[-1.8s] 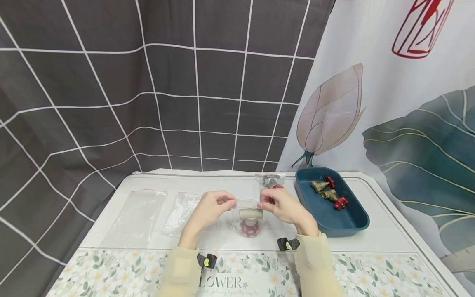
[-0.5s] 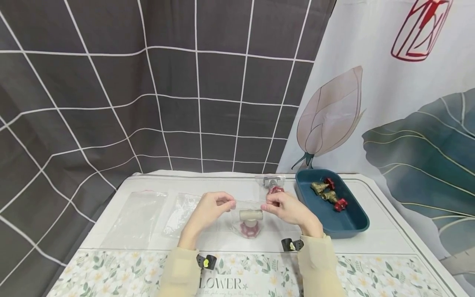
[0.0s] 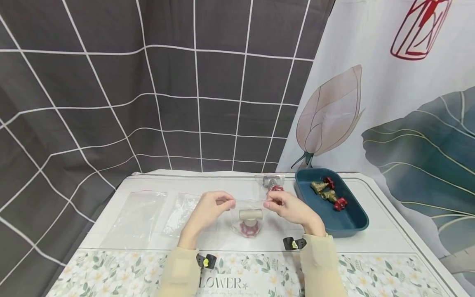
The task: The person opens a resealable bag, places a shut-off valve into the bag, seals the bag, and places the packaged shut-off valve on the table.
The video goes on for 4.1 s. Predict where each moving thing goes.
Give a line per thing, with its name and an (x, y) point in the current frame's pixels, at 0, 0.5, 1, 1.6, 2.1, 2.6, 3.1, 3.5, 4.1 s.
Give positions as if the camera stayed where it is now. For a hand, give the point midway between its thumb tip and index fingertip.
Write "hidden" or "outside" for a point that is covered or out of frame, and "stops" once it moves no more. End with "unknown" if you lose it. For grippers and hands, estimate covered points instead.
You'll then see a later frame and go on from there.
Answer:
clear bag containing a red-handled valve: (249, 220) (250, 220) (250, 219) (248, 214) (243, 183) stops
left hand: (237, 203) (239, 203) (244, 216) (242, 217) (239, 180) (241, 180) (240, 183) (233, 182) (197, 180)
right hand: (273, 208) (269, 206) (262, 214) (254, 210) (250, 180) (247, 177) (249, 185) (251, 181) (246, 182)

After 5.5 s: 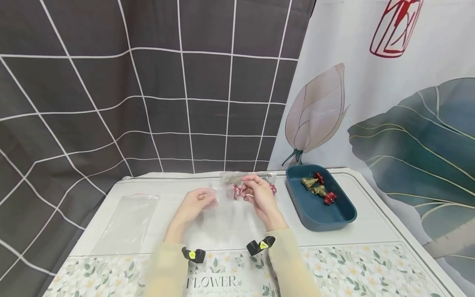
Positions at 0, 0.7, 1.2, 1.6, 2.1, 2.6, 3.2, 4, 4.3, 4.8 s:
clear resealable bag: (223, 210) (226, 210) (228, 209) (230, 207) (235, 209) (239, 216) (235, 214) stops
left hand: (216, 196) (230, 199) (231, 197) (225, 191) (229, 208) (234, 219) (231, 204) (237, 212) (237, 210) (235, 208)
right hand: (245, 181) (240, 203) (244, 203) (244, 199) (245, 196) (249, 197) (247, 200) (247, 198) (258, 189) (295, 176)

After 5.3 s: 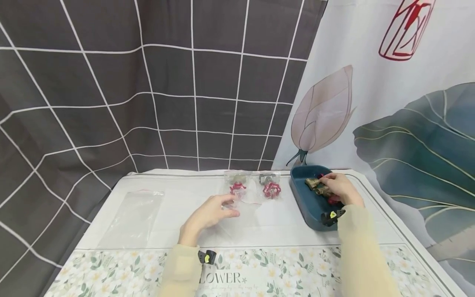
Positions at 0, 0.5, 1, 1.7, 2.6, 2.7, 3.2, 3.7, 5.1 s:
brass shut-off valve with red handwheel: (328, 195) (329, 196) (325, 196) (322, 192) (302, 166) (297, 168) (275, 182) (265, 188) (253, 202)
left hand: (242, 207) (242, 207) (242, 207) (242, 207) (243, 207) (243, 206) (243, 205) (245, 206) (260, 210)
right hand: (325, 180) (334, 190) (332, 197) (327, 187) (306, 163) (302, 164) (279, 181) (271, 189) (254, 198)

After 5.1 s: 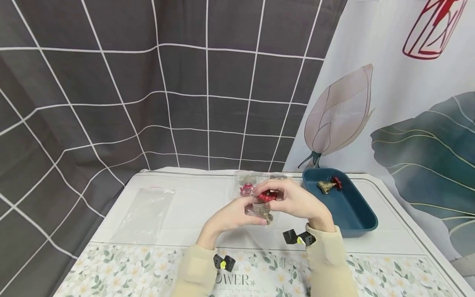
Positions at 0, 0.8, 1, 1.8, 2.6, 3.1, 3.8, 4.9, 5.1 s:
clear resealable bag: (259, 221) (261, 215) (259, 211) (257, 208) (260, 208) (259, 215) (259, 218) stops
brass shut-off valve with red handwheel: (264, 205) (263, 200) (259, 194) (257, 195) (263, 213) (254, 220) (255, 224) stops
left hand: (271, 213) (269, 207) (265, 200) (264, 197) (258, 203) (253, 202) (248, 203) stops
right hand: (264, 201) (268, 186) (273, 189) (274, 191) (275, 191) (279, 202) (281, 205) (252, 206) (252, 206)

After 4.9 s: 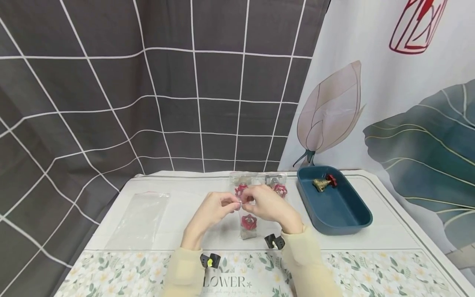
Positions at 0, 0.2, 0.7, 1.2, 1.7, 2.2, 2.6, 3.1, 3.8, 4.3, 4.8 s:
right hand: (245, 207) (245, 207) (243, 207) (247, 209) (248, 209) (248, 208) (251, 209) (251, 209) (254, 210) (259, 211) (260, 212)

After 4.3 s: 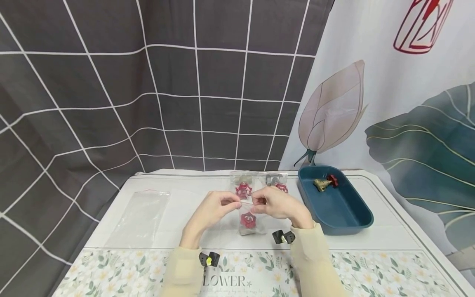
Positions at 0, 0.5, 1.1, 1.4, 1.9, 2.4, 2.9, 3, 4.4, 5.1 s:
clear resealable bag: (252, 218) (252, 218) (251, 218) (252, 217) (252, 217) (251, 217) (251, 218) (251, 218) (250, 215) (223, 184)
brass shut-off valve with red handwheel: (248, 224) (248, 224) (248, 224) (247, 223) (247, 223) (247, 223) (247, 223) (247, 223) (247, 219) (223, 194)
left hand: (245, 205) (244, 205) (244, 205) (244, 205) (243, 204) (242, 204) (241, 204) (241, 204) (252, 215) (224, 185)
right hand: (260, 211) (262, 211) (263, 210) (267, 211) (266, 209) (269, 211) (270, 211) (272, 211) (255, 218) (227, 186)

